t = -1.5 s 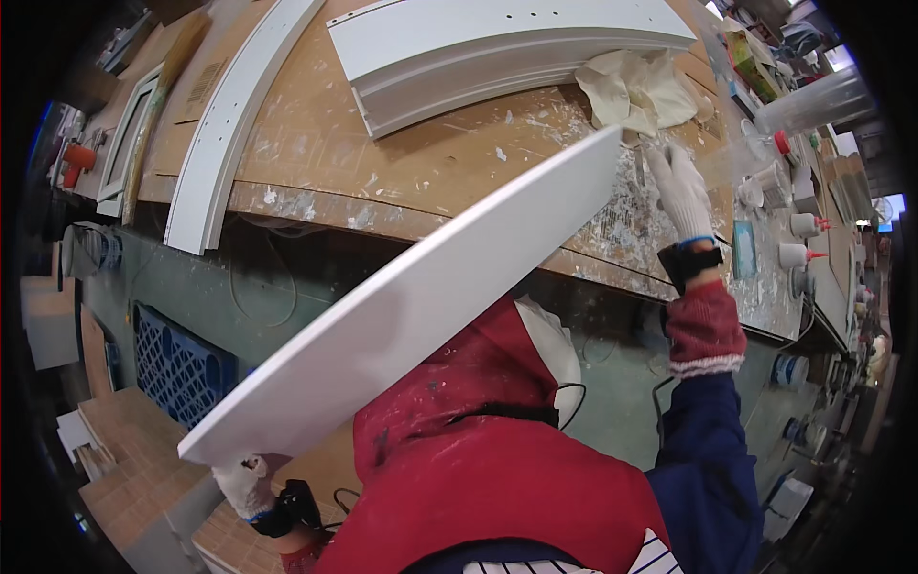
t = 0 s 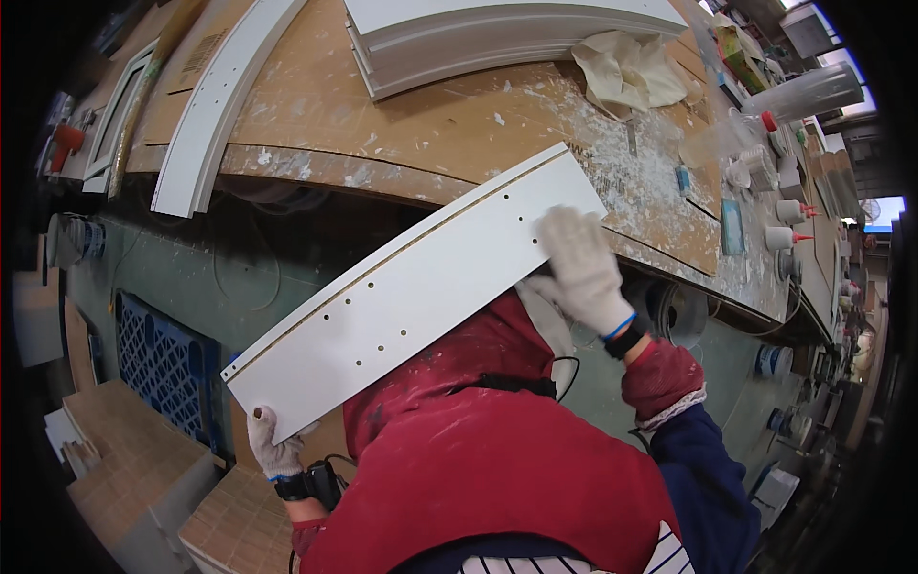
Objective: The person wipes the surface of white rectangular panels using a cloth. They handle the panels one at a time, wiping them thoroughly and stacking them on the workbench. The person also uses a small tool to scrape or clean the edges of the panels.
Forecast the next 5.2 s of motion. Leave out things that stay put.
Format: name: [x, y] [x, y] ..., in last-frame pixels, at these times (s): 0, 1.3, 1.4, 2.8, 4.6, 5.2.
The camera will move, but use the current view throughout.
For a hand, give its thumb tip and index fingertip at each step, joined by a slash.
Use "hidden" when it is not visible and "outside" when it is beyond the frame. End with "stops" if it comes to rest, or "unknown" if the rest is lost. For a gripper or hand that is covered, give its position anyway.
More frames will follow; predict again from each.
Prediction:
white panel with groove and holes: [416, 287] [180, 236] [193, 185] [226, 102] stops
white panel with groove and holes: [509, 4] [509, 4] [509, 4] [509, 4] [502, 31] [499, 16]
cream wiping cloth: [628, 73] [628, 73] [628, 73] [628, 73] [615, 81] outside
left hand: [256, 410]/[260, 394] [185, 425]/[183, 397] [169, 354]/[170, 330] [394, 41]/outside [321, 57]/[321, 70] [339, 36]/[354, 50]
right hand: [536, 283]/[544, 220] [356, 290]/[351, 289] [390, 268]/[383, 266] [707, 173]/[673, 96] [595, 101]/[615, 76] [647, 11]/outside

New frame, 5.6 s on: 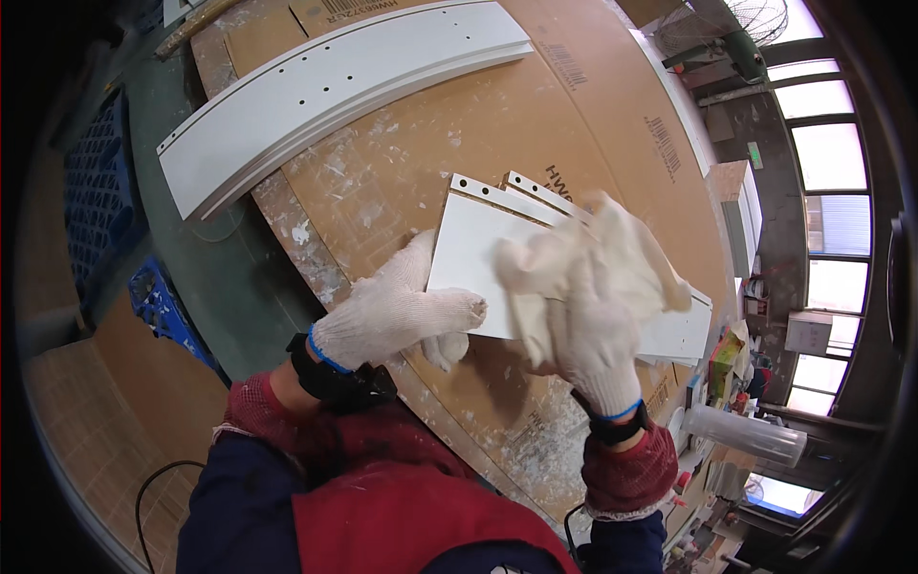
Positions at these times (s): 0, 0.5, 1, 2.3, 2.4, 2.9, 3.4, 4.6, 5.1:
white panel with groove and holes: [588, 287] [584, 300] [659, 307] [726, 374] [728, 381] [698, 354] [668, 347] [627, 322] [626, 322]
cream wiping cloth: [588, 273] [691, 319] [583, 272] [485, 235] [448, 228] [670, 318] [454, 247] [699, 291] [720, 360]
left hand: [479, 301]/[465, 266] [460, 287]/[456, 270] [396, 258]/[405, 238] [412, 277]/[387, 185] [382, 268]/[386, 190] [319, 205]/[437, 198] [373, 232]/[446, 225] [338, 284]/[313, 217] [341, 280]/[324, 215]
right hand: [557, 300]/[569, 256] [687, 311]/[691, 288] [593, 294]/[596, 244] [421, 273]/[432, 245] [368, 283]/[375, 256] [683, 312]/[694, 297] [410, 324]/[404, 264] [690, 303]/[701, 286] [731, 368]/[732, 370]

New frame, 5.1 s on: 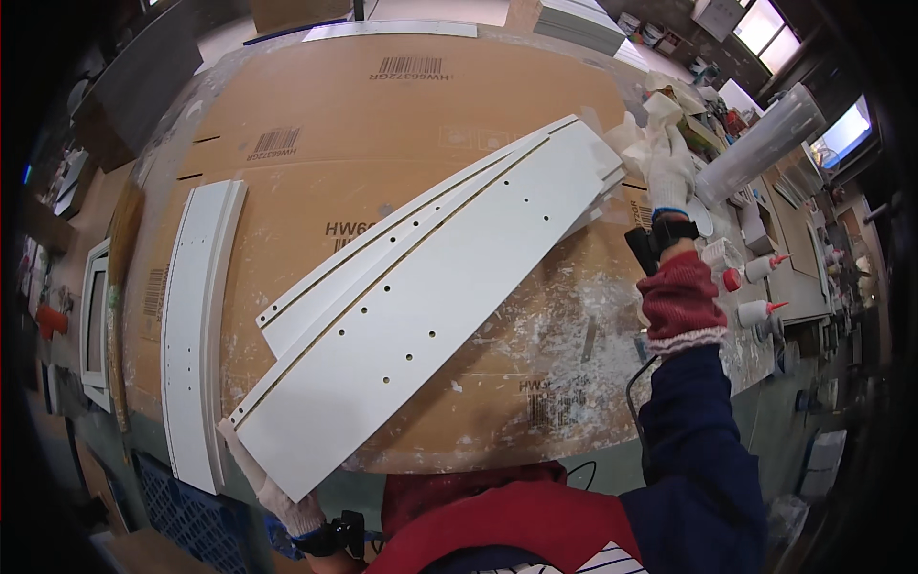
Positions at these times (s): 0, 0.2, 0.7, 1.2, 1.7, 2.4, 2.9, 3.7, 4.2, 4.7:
white panel with groove and holes: [416, 301] [419, 302] [430, 324] [443, 327] [416, 313] [409, 314] [411, 317] [413, 327] [414, 307] [390, 323]
cream wiping cloth: [648, 136] [618, 246] [500, 387] stops
small metal scraper blade: [590, 342] [590, 342] [594, 325] [580, 329] [602, 289] [555, 158] [562, 128] [540, 132] [580, 147] [310, 342]
left hand: [288, 453]/[248, 433] [250, 462]/[253, 432] [272, 464]/[262, 447] [273, 469]/[267, 449] [286, 485]/[252, 453] [262, 459]/[240, 439] [244, 455]/[243, 436] [268, 470]/[241, 448] [302, 450]/[246, 428] [223, 445]/[255, 382]
right hand: [661, 132]/[669, 129] [631, 248]/[639, 225] [586, 339]/[609, 323] [576, 345]/[587, 343] [600, 302]/[599, 307] [569, 167]/[560, 160] [570, 136]/[569, 137] [551, 138]/[558, 134] [590, 148]/[594, 145] [345, 349]/[328, 331]

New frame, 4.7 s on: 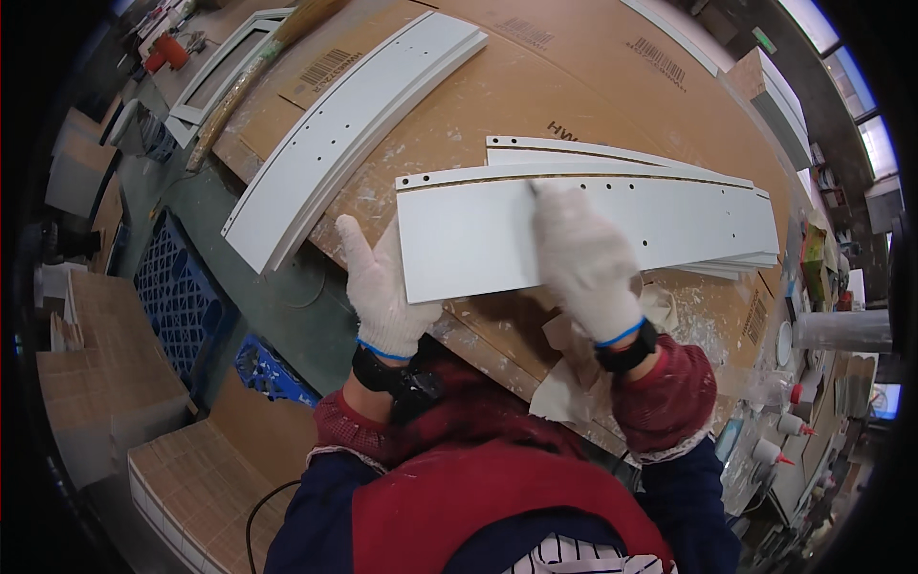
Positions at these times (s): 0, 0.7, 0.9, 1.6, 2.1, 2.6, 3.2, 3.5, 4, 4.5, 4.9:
white panel with groove and holes: [610, 227] [619, 220] [654, 239] [590, 220] [580, 233] [557, 239] [542, 251] [541, 251] [528, 255] [554, 234] [574, 218]
small metal scraper blade: [535, 189] [621, 301] [651, 314] [480, 287] [742, 183] [718, 170] [705, 140] [613, 157] [699, 132] [731, 173] [602, 196]
left hand: [338, 221]/[428, 187] [445, 245]/[461, 205] [454, 290]/[468, 241] [389, 294]/[399, 275] [371, 304]/[387, 288] [332, 299]/[344, 288] [325, 369]/[302, 323] [317, 352]/[303, 322] [287, 337]/[290, 322] [339, 321]/[332, 306] [396, 318]/[367, 279]
right hand: [551, 220]/[549, 194] [637, 320]/[625, 318] [662, 333]/[647, 330] [508, 303]/[518, 291] [747, 192]/[752, 199] [722, 187]/[727, 185] [711, 156]/[715, 159] [636, 177]/[637, 173] [713, 148]/[716, 148] [736, 186]/[742, 190] [619, 228]/[622, 220]

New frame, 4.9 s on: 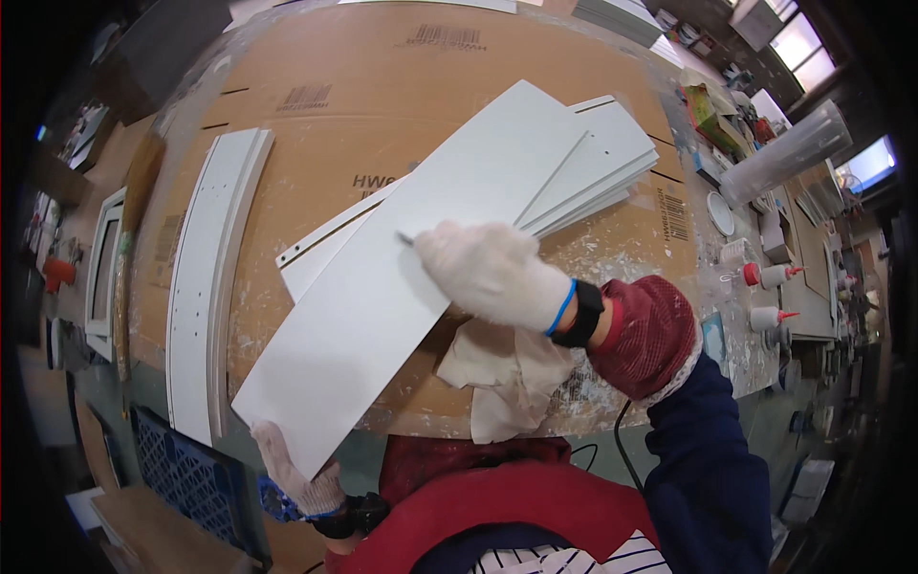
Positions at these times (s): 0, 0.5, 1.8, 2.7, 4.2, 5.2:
white panel with groove and holes: [416, 258] [394, 300] [376, 301] [338, 354] [362, 333] [395, 329]
small metal scraper blade: [407, 240] [409, 243] [252, 428] hidden hidden [442, 288]
left hand: [316, 432]/[272, 418] [255, 424]/[275, 381] [256, 428]/[273, 380] [290, 424]/[268, 391] [255, 425]/[281, 377] [347, 420]/[363, 394]
right hand: [440, 259]/[441, 247] [423, 274]/[432, 257] [281, 414]/[267, 403] [346, 226]/[358, 210] [355, 481]/[350, 477] [461, 312]/[459, 294]

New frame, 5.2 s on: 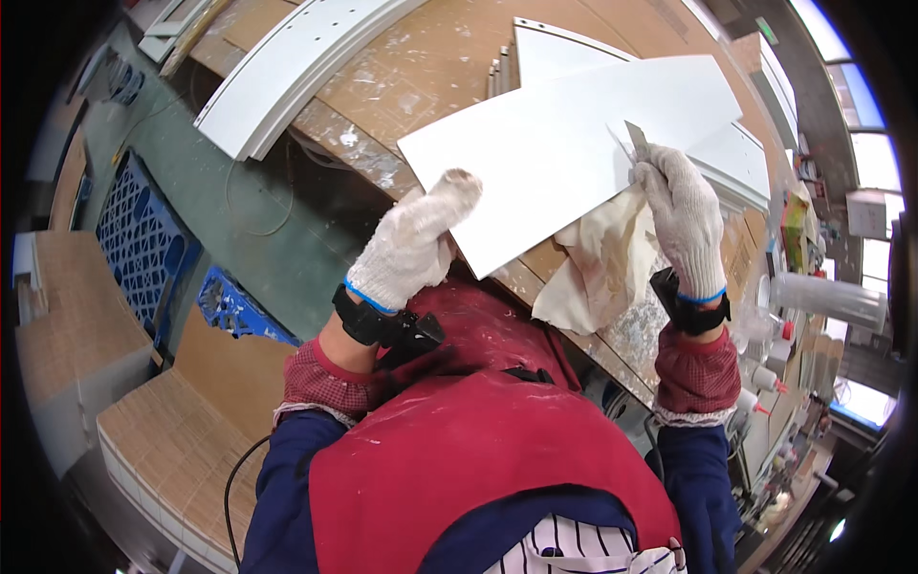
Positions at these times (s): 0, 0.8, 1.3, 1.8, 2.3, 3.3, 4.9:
white panel with groove and holes: [588, 141] [608, 171] [604, 168] [601, 171] [608, 173] [606, 172] [611, 163]
small metal scraper blade: [638, 142] [607, 211] [582, 261] hidden hidden hidden [609, 215]
left hand: [461, 197]/[488, 186] [512, 211]/[533, 199] [527, 255]/[520, 193] [523, 225]/[517, 189] [533, 238]/[525, 191] [519, 248]/[536, 194] [482, 227]/[512, 186]
right hand: [642, 169]/[645, 156] [542, 342]/[529, 326] [600, 297]/[597, 272] [574, 333]/[567, 314] [550, 363]/[541, 343] [564, 361]/[555, 334] [623, 250]/[622, 222]

